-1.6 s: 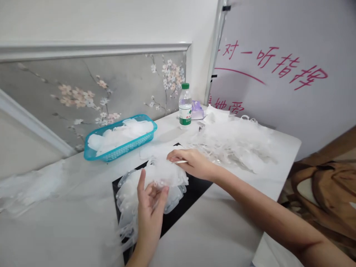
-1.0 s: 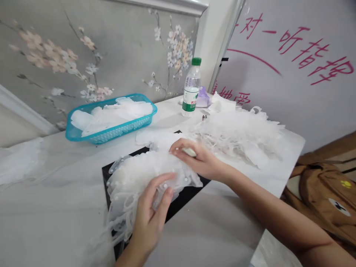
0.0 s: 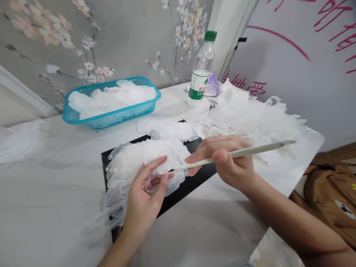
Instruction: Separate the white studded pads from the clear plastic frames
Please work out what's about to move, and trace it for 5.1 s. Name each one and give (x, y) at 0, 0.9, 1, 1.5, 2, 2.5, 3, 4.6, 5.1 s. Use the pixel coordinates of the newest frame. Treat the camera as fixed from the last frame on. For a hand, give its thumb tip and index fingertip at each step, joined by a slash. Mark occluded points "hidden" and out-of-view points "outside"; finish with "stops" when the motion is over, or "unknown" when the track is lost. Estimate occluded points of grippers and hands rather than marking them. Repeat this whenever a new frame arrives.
pale craft knife: (234, 154) (209, 199) (207, 201) (217, 225) (226, 220) (230, 185) (229, 173) (260, 180) (194, 192)
white studded pad sheets in clear frames: (168, 162) (171, 163) (170, 164) (171, 164) (172, 165) (170, 166) (170, 167) (169, 169) (168, 171)
left hand: (170, 173)/(164, 158) (171, 174)/(168, 162) (171, 176)/(168, 162) (170, 177)/(166, 161) (169, 179)/(168, 164) (168, 180)/(167, 166) (165, 181)/(165, 167) (164, 179)/(163, 167) (173, 177)/(165, 163)
right hand: (214, 153)/(188, 167) (178, 217)/(180, 189) (176, 219)/(181, 191) (175, 247)/(192, 204) (181, 229)/(194, 202) (183, 197)/(188, 193) (200, 201)/(193, 184) (286, 195)/(202, 180) (175, 185)/(171, 175)

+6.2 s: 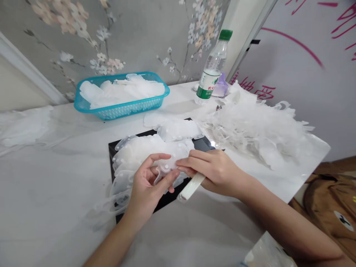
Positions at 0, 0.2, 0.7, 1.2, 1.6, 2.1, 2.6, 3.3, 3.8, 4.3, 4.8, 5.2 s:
pale craft knife: (194, 184) (193, 184) (191, 181) (191, 168) (200, 172) (192, 181) (198, 166) (197, 189) (224, 153) (219, 130) (209, 163) (215, 152)
white studded pad sheets in clear frames: (175, 163) (174, 164) (174, 164) (173, 161) (178, 166) (175, 166) (176, 167) (175, 171) (175, 166) (179, 168) (181, 175) (180, 171)
thin white peeled piece: hidden hidden hidden hidden hidden hidden hidden hidden (196, 153) (199, 146) (193, 169) (194, 165)
left hand: (178, 170)/(168, 160) (178, 170)/(168, 161) (176, 165)/(166, 159) (173, 173)/(162, 165) (169, 178)/(175, 179) (169, 167)/(169, 193) (171, 169)/(165, 199) (173, 168)/(169, 172) (159, 164)/(160, 176) (168, 182)/(159, 193) (185, 181)/(182, 169) (178, 171)/(183, 171)
right hand: (186, 165)/(180, 166) (185, 165)/(182, 167) (184, 163)/(181, 165) (191, 150)/(188, 154) (192, 160)/(182, 155) (184, 162)/(178, 164) (191, 156)/(178, 148) (185, 173)/(179, 172) (206, 140)/(209, 142) (207, 132)/(202, 129) (191, 163)/(191, 167) (193, 148)/(194, 153)

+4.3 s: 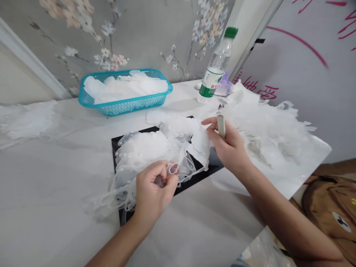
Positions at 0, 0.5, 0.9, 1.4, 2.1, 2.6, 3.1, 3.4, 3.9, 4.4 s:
pale craft knife: (221, 127) (211, 159) (217, 149) (243, 127) (206, 140) (208, 150) (217, 132) (215, 137) (223, 137) (231, 137)
white studded pad sheets in clear frames: (181, 163) (183, 171) (182, 167) (184, 163) (179, 163) (177, 166) (188, 149) (183, 152) (183, 151) (180, 153)
thin white peeled piece: (201, 143) (195, 165) (196, 160) (210, 140) hidden hidden hidden hidden hidden hidden
left hand: (169, 177)/(161, 187) (187, 176)/(183, 165) (180, 166)/(185, 167) (177, 165)/(180, 168) (169, 162)/(164, 162) (160, 159)/(158, 154) (158, 160)/(157, 154) (175, 166)/(171, 150) (179, 168)/(179, 156) (179, 166)/(175, 151)
right hand: (210, 129)/(204, 126) (193, 158)/(193, 162) (195, 144)/(196, 149) (222, 118)/(220, 129) (193, 137)/(193, 139) (187, 169)/(188, 158) (194, 141)/(198, 141) (190, 143)/(193, 142) (198, 134)/(197, 139) (213, 126)/(200, 137)

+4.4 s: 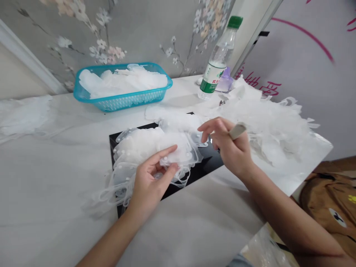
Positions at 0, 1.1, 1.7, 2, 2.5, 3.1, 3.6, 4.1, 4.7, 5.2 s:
pale craft knife: (234, 133) (234, 160) (227, 177) (228, 178) (232, 175) (234, 173) (237, 175) (241, 174) (270, 139) (203, 179)
white studded pad sheets in clear frames: (180, 150) (175, 150) (178, 148) (176, 148) (177, 150) (178, 151) (178, 151) (179, 152) (179, 155) (176, 160)
left hand: (179, 163)/(174, 148) (177, 162)/(169, 142) (176, 163)/(169, 142) (173, 162)/(171, 143) (171, 163)/(170, 143) (171, 165)/(171, 144) (172, 166)/(171, 144) (169, 166)/(169, 145) (168, 162)/(172, 151) (172, 167)/(177, 158)
right hand: (215, 122)/(200, 133) (198, 162)/(194, 169) (187, 183)/(187, 174) (187, 186)/(188, 175) (198, 198)/(190, 176) (201, 195)/(195, 176) (202, 198)/(198, 175) (204, 194)/(203, 173) (309, 118)/(230, 146) (184, 167)/(182, 162)

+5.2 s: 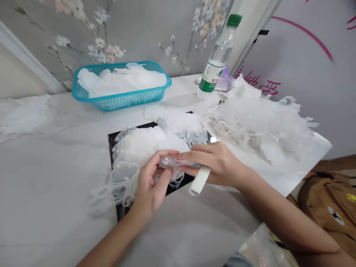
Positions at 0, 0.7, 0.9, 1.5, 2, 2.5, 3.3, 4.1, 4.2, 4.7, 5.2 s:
pale craft knife: (201, 177) (196, 174) (196, 169) (195, 177) (188, 192) (185, 179) (219, 136) (207, 139) (206, 142) (193, 157) (198, 165)
white studded pad sheets in clear frames: (175, 159) (173, 158) (174, 159) (176, 164) (171, 161) (171, 162) (182, 153) (181, 158) (180, 160) (178, 159) (179, 163)
left hand: (171, 166)/(176, 157) (178, 162)/(174, 156) (178, 165)/(171, 155) (175, 171)/(168, 158) (176, 168)/(168, 153) (174, 167)/(162, 157) (176, 167)/(168, 157) (177, 160)/(171, 157) (178, 160)/(173, 158) (175, 161)/(172, 154) (174, 159)/(171, 165)
right hand: (183, 166)/(181, 161) (184, 159)/(183, 160) (185, 154)/(185, 156) (180, 174)/(175, 161) (182, 166)/(174, 163) (183, 159)/(179, 163) (199, 136)/(198, 144) (185, 150)/(185, 149) (181, 157)/(183, 151) (183, 164)/(175, 156) (188, 161)/(183, 162)

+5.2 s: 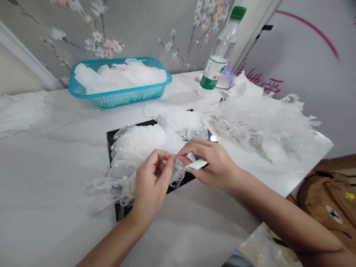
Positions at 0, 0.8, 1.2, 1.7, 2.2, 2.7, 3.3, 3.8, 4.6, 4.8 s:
pale craft knife: (198, 164) (216, 125) (211, 141) (234, 133) (237, 129) (201, 162) (205, 158) (210, 160) (241, 123) (271, 113)
white studded pad sheets in clear frames: (179, 162) (181, 156) (178, 158) (183, 161) (189, 160) (182, 171) (180, 167) (182, 168) (166, 174) (168, 173)
thin white peeled piece: hidden hidden hidden hidden hidden hidden (188, 165) (190, 165) (203, 136) (225, 118)
left hand: (174, 158)/(171, 164) (174, 166)/(165, 159) (173, 158)/(173, 165) (171, 156)/(169, 174) (176, 162)/(173, 178) (175, 161)/(170, 175) (172, 159)/(170, 170) (175, 162)/(175, 169) (171, 176)/(164, 181) (171, 178)/(169, 178)
right hand: (188, 160)/(182, 161) (198, 132)/(193, 134) (183, 151)/(195, 156) (201, 131)/(209, 148) (204, 128)/(204, 139) (189, 163)/(175, 159) (194, 158)/(188, 158) (193, 161)/(188, 163) (216, 118)/(219, 125) (238, 103)/(239, 111)

